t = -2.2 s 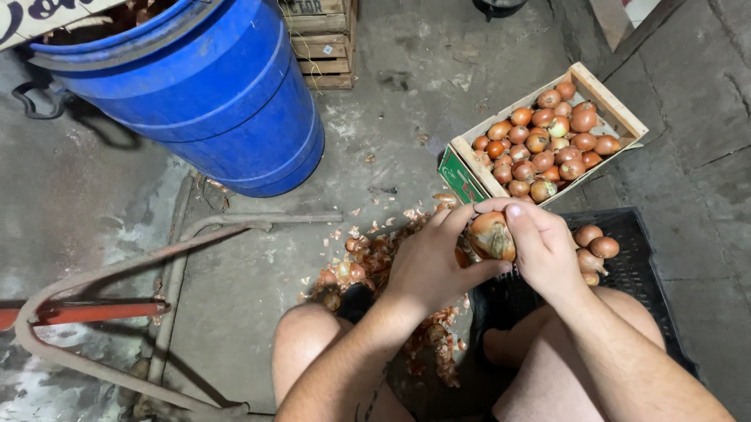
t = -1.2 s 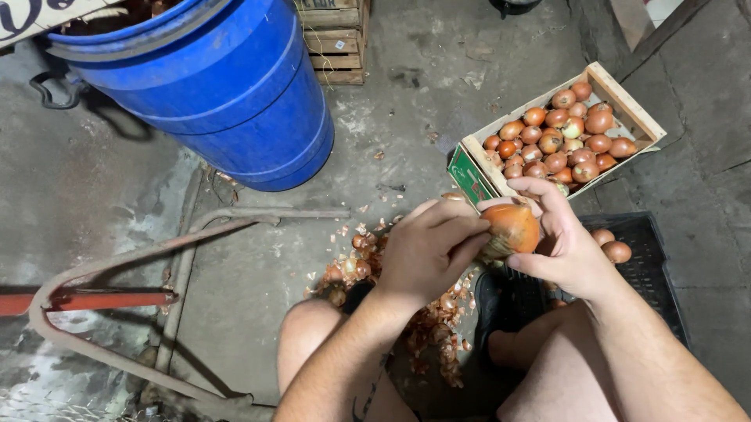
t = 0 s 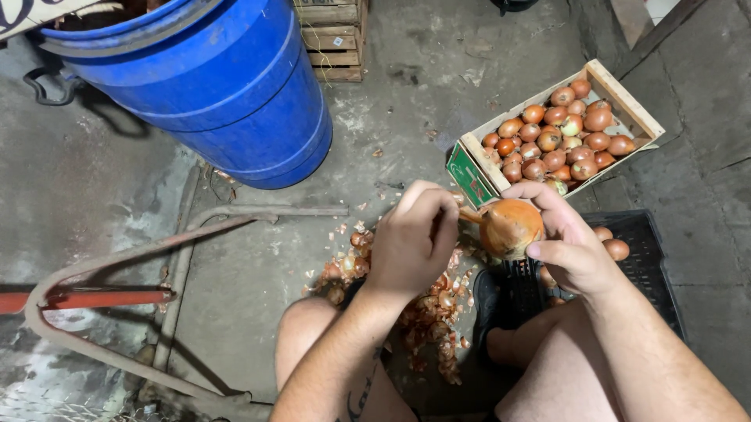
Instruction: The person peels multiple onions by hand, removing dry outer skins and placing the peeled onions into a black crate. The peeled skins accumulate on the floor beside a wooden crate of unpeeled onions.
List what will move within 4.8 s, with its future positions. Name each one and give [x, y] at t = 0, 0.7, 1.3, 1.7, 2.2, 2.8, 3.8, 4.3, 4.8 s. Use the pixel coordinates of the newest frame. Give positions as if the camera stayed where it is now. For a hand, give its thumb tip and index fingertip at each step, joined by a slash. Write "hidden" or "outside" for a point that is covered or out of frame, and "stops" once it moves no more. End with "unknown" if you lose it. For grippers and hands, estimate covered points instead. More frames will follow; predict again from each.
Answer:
small brown onion: hidden [414, 215] hidden hidden hidden hidden [450, 238] [444, 243] [445, 251]
left hand: [450, 209]/[453, 214] [421, 197]/[427, 208] [493, 241]/[490, 205] [490, 237]/[487, 211] [486, 236]/[482, 223] [438, 212]/[443, 218] [475, 227]/[473, 221] [473, 235]/[482, 219] [469, 249]/[474, 237]
right hand: [527, 251]/[507, 198] [540, 247]/[504, 198] [533, 239]/[505, 197] [520, 242]/[502, 198] [525, 236]/[505, 194] [541, 243]/[504, 210] [510, 253]/[506, 194] [526, 243]/[512, 191] [513, 255]/[505, 207]

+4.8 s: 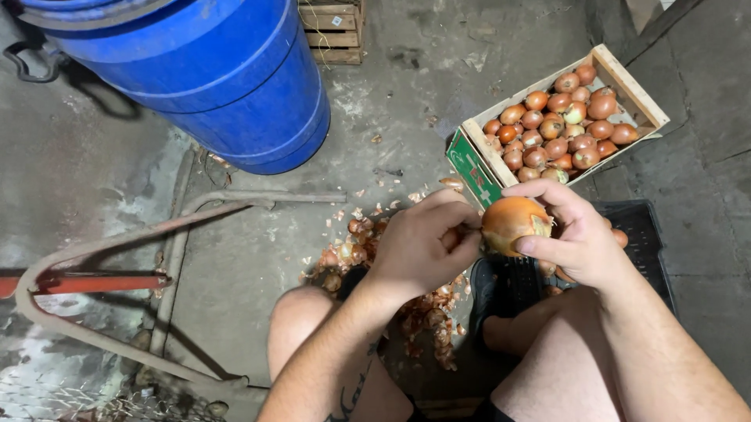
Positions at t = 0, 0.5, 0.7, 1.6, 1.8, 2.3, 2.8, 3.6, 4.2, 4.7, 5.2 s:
large yellow-orange onion: [515, 226] [511, 228] [511, 223] [514, 226] [515, 220] [517, 214] [511, 218] [511, 221] [518, 211] [527, 194] [540, 183]
small brown onion: [449, 239] [448, 239] [448, 239] [463, 246] [457, 236] hidden hidden [455, 231] [441, 240] stops
long strip of onion skin: hidden hidden hidden hidden hidden hidden hidden hidden [468, 199] [472, 197] [487, 199]
left hand: [473, 237]/[480, 224] [472, 230]/[477, 230] [482, 239]/[482, 229] [482, 244]/[477, 246] [479, 231]/[482, 235] [494, 228]/[496, 222] [489, 226]/[485, 228] [485, 222]/[481, 211] [463, 197]/[467, 196] [457, 201]/[462, 197] [450, 201]/[460, 197]
right hand: [517, 244]/[510, 195] [527, 226]/[507, 205] [529, 220]/[507, 202] [515, 250]/[503, 200] [515, 246]/[514, 193] [514, 247]/[517, 182] [501, 252]/[507, 188] [508, 249]/[511, 183] [520, 243]/[531, 182] [550, 206]/[528, 154] [579, 184]/[547, 154]

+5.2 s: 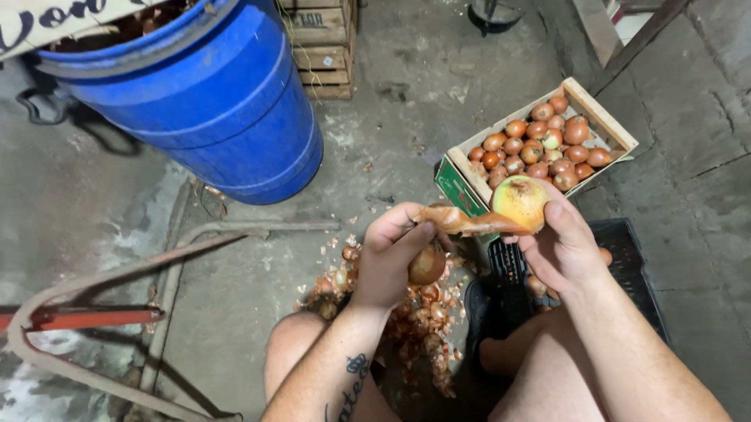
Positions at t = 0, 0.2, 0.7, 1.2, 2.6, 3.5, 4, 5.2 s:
large yellow-orange onion: [520, 205] [525, 194] [523, 188] [518, 194] [479, 223] [510, 131] stops
small brown onion: [426, 265] [415, 259] [396, 243] [399, 236] [435, 253] [463, 247] [578, 219] hidden
long strip of onion skin: [467, 222] [457, 221] [444, 208] [456, 235] hidden hidden hidden hidden
left hand: [433, 224]/[443, 221] [413, 216]/[427, 212] [386, 203]/[394, 201] [425, 215]/[403, 176] [479, 262]/[467, 201] [422, 208]/[431, 175] [374, 190]/[389, 176] [413, 218]/[415, 209]
right hand: [550, 206]/[521, 179] [558, 198]/[533, 174] [562, 192]/[530, 176] [525, 213]/[534, 179] [489, 245]/[517, 198] [462, 254]/[453, 209] [605, 207]/[586, 207] [531, 325]/[543, 302]

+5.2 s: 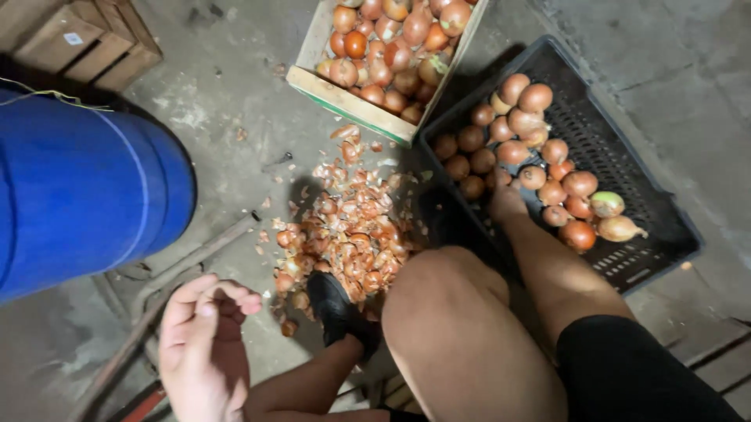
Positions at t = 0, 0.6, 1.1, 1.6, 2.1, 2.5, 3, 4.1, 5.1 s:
pinkish onion with green patch: hidden [487, 189] [191, 351] [167, 376] [183, 351] [177, 397] [194, 412] [194, 387] [174, 418]
orange onion with root tuft: hidden [515, 216] [291, 308] [243, 388] [293, 323] [277, 379] [293, 384] [284, 386] outside
left hand: [208, 307]/[213, 282] [298, 335]/[298, 306] [222, 356]/[169, 319] [68, 411]/[125, 370] outside outside outside outside outside
right hand: [496, 200]/[499, 169] [512, 207]/[485, 171] [228, 319]/[181, 260] [191, 393]/[134, 312] [241, 262]/[217, 255] [214, 297]/[215, 351] [222, 292]/[227, 361] [239, 316]/[216, 356] [213, 371]/[191, 410]

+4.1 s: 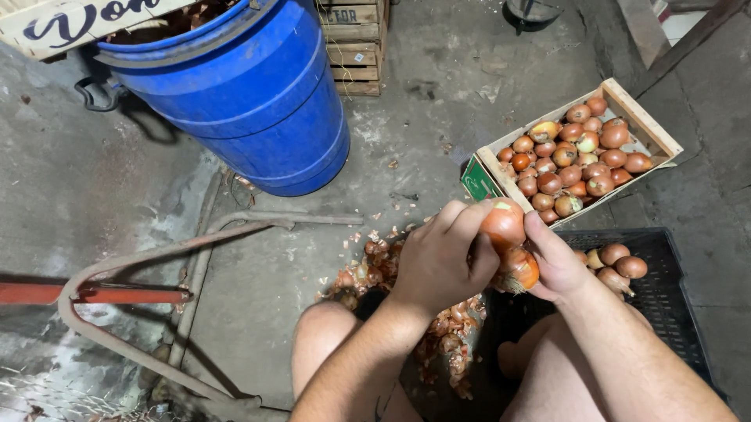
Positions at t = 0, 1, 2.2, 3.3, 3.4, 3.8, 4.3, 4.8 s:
left hand: [490, 240]/[498, 204] [487, 235]/[485, 234] [485, 243]/[490, 223] [466, 228]/[465, 225] [464, 225]/[462, 225] [446, 215]/[443, 224] [498, 254]/[485, 218] [479, 243]/[473, 235]
right hand: [537, 210]/[479, 231] [555, 211]/[492, 234] [541, 226]/[488, 256] [526, 237]/[475, 214] [528, 241]/[473, 217] [535, 241]/[475, 217] [507, 239]/[491, 189] [512, 224]/[482, 186]

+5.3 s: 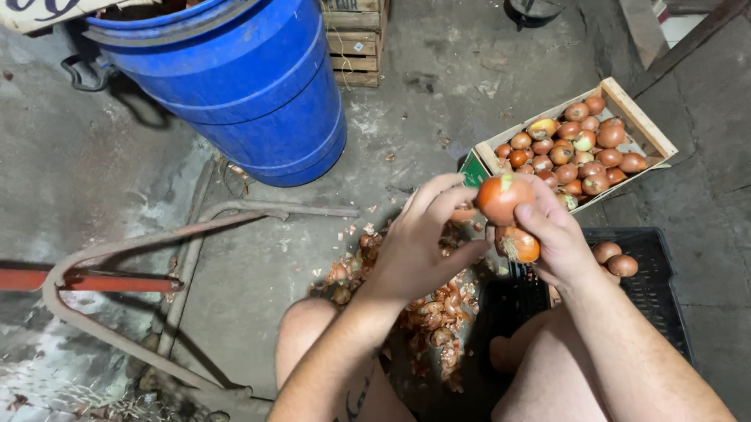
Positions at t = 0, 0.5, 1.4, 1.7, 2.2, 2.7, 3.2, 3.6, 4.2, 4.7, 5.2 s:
pinkish onion with green patch: [505, 199] [498, 210] [491, 212] [494, 209] [504, 190] [472, 210] [487, 211] [488, 218] stops
orange onion with root tuft: [518, 244] [513, 254] [503, 262] [505, 261] [506, 242] [506, 230] [515, 235] [513, 238] [517, 262] [512, 262] [508, 263]
left hand: [484, 245]/[475, 207] [490, 239]/[491, 209] [483, 227]/[474, 198] [484, 232]/[473, 223] [475, 224]/[477, 219] [494, 237]/[459, 185] [492, 229]/[488, 184] [489, 225]/[485, 195] [480, 214]/[491, 198] [492, 227]/[488, 199] [469, 221]/[477, 204]
right hand: [521, 208]/[506, 174] [514, 215]/[493, 184] [497, 234]/[498, 178] [503, 232]/[503, 177] [503, 210]/[513, 164] [478, 240]/[496, 187] [489, 244]/[498, 180] [482, 248]/[486, 189] [518, 215]/[489, 190] [510, 218]/[482, 188] [508, 225]/[480, 189]

